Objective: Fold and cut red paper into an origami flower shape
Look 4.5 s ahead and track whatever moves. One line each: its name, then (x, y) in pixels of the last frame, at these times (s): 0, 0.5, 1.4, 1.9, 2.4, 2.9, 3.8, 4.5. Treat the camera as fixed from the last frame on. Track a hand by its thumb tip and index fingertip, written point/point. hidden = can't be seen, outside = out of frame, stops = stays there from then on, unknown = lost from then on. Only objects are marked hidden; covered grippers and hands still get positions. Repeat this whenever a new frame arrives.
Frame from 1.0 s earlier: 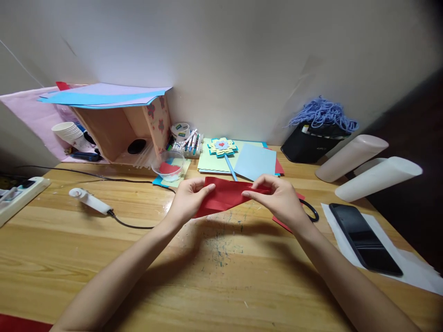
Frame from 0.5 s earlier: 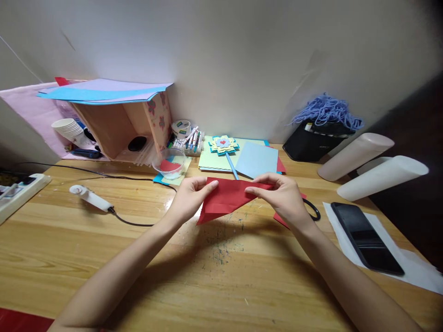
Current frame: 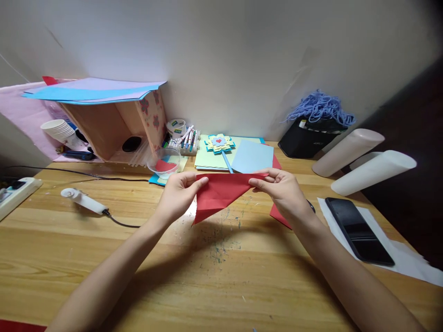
left hand: (211, 178)/(209, 187) (209, 184)/(204, 194) (212, 179)/(212, 186) (209, 175)/(209, 180) (206, 173)/(205, 180) (212, 182)/(203, 192) (221, 205)/(220, 200) (218, 210)/(221, 203)
right hand: (249, 180)/(250, 177) (275, 160)/(253, 167) (223, 207)/(226, 214) (219, 224)/(217, 220) (217, 228)/(218, 225) (224, 208)/(223, 210) (253, 170)/(252, 182) (243, 196)/(247, 203)

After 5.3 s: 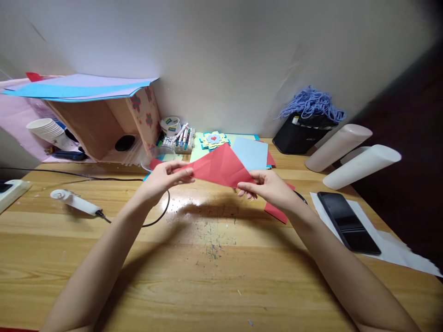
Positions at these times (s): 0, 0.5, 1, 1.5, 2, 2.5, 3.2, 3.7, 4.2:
red origami paper: (223, 169) (216, 168) (222, 165) (225, 158) (218, 186) (209, 183) (215, 186) (217, 187) (213, 196)
left hand: (195, 172)/(195, 171) (211, 184)/(210, 189) (189, 167)/(190, 173) (185, 155)/(200, 164) (200, 170)/(212, 167) (197, 171)/(200, 165) (201, 177)/(202, 169) (199, 174)/(202, 172) (199, 175)/(200, 177)
right hand: (236, 186)/(238, 189) (227, 189)/(227, 191) (237, 183)/(238, 191) (248, 177)/(247, 180) (236, 182)/(254, 194) (248, 176)/(258, 167) (254, 178)/(235, 175) (242, 185)/(235, 169) (251, 183)/(236, 179)

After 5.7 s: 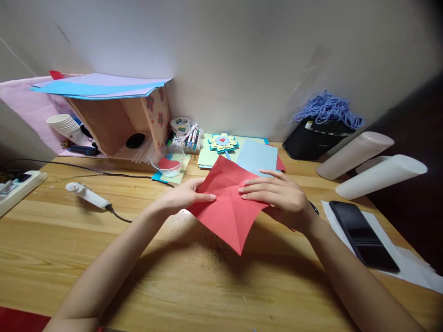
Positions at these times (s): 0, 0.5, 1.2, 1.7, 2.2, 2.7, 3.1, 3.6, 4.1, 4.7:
red origami paper: (228, 198) (232, 192) (230, 184) (236, 168) (231, 174) (234, 178) (233, 191) (228, 183) (230, 190) (227, 191)
left hand: (219, 198)/(226, 188) (217, 183)/(223, 183) (216, 179)/(218, 177) (214, 175)/(225, 172) (227, 184)/(222, 175) (222, 179)/(225, 177) (212, 170)/(223, 175) (214, 176)/(219, 181) (218, 182)/(221, 182) (221, 183)/(220, 185)
right hand: (256, 198)/(244, 201) (257, 192)/(249, 195) (256, 194)/(253, 194) (257, 179)/(255, 181) (250, 182)/(255, 184) (240, 190)/(240, 180) (242, 197)/(231, 191) (238, 206)/(231, 181) (253, 190)/(242, 190) (249, 198)/(245, 193)

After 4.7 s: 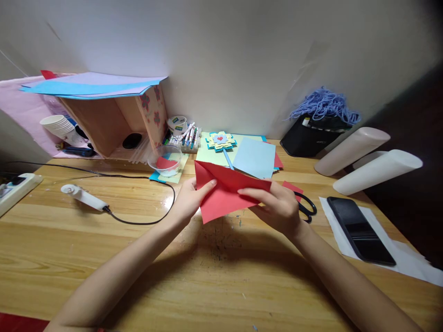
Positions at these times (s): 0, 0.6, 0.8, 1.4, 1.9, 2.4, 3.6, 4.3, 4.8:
red origami paper: (225, 190) (215, 198) (217, 203) (218, 205) (218, 200) (213, 197) (220, 187) (223, 198) (218, 184)
left hand: (218, 182)/(218, 184) (221, 184)/(226, 184) (227, 193)/(228, 187) (227, 194)/(226, 183) (225, 188)/(219, 185) (226, 198)/(220, 195) (214, 178)/(214, 186) (227, 195)/(227, 198) (218, 181)/(209, 172)
right hand: (247, 197)/(243, 191) (225, 209)/(232, 196) (231, 205)/(231, 200) (234, 211)/(232, 203) (232, 216)/(234, 206) (229, 203)/(228, 200) (230, 192)/(233, 198) (231, 191)/(236, 201) (228, 193)/(232, 201)

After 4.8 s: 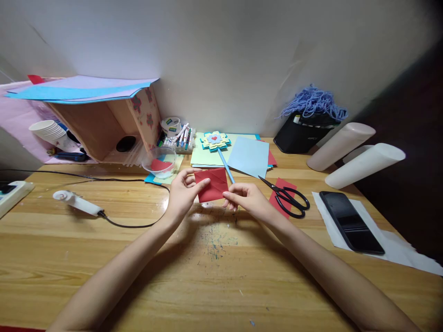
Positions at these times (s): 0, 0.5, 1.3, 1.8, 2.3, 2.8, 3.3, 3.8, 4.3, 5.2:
red origami paper: (212, 184) (213, 187) (218, 197) (239, 181) (237, 181) (240, 181) (240, 183) (240, 184) (239, 183) (243, 188)
black scissors: (284, 195) (284, 195) (284, 195) (284, 193) (284, 192) (268, 211) (271, 213) (270, 216) (271, 214) (276, 213)
left hand: (211, 181)/(203, 173) (222, 196)/(217, 191) (224, 208)/(219, 207) (247, 172)/(241, 175) (239, 172)/(234, 178) (241, 176)/(237, 177) (241, 178)/(237, 179) (241, 178)/(237, 181) (241, 178)/(237, 178) (249, 181)/(241, 185)
right hand: (222, 193)/(226, 201) (219, 199)/(225, 205) (224, 190)/(228, 196) (287, 194)/(288, 188) (275, 189)/(272, 198) (266, 206)/(248, 219) (269, 212)/(247, 225) (260, 216)/(246, 227) (251, 216)/(250, 226) (255, 214)/(248, 225)

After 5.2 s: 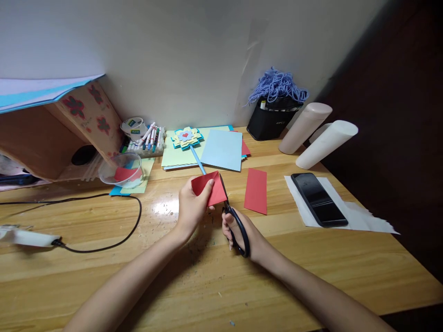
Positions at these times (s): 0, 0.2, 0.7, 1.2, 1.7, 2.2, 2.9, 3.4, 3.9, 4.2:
red origami paper: (211, 188) (211, 189) (216, 193) (225, 198) (228, 195) (220, 191) (232, 192) (230, 192) (226, 214) (228, 214)
black scissors: (232, 217) (232, 218) (259, 181) (261, 187) stops
left hand: (215, 180)/(210, 185) (215, 180)/(210, 184) (209, 177)/(207, 195) (213, 188)/(222, 200) (237, 207)/(232, 213) (225, 205)/(218, 210) (228, 202)/(225, 210) (226, 201)/(220, 209) (221, 200)/(216, 211) (224, 199)/(223, 208)
right hand: (225, 213)/(222, 224) (220, 214)/(218, 222) (257, 185)/(263, 186) (228, 200)/(234, 203) (233, 206)/(233, 205) (247, 189)/(250, 189) (228, 207)/(230, 208) (248, 184)/(249, 187) (233, 202)/(235, 201) (228, 200)/(230, 200)

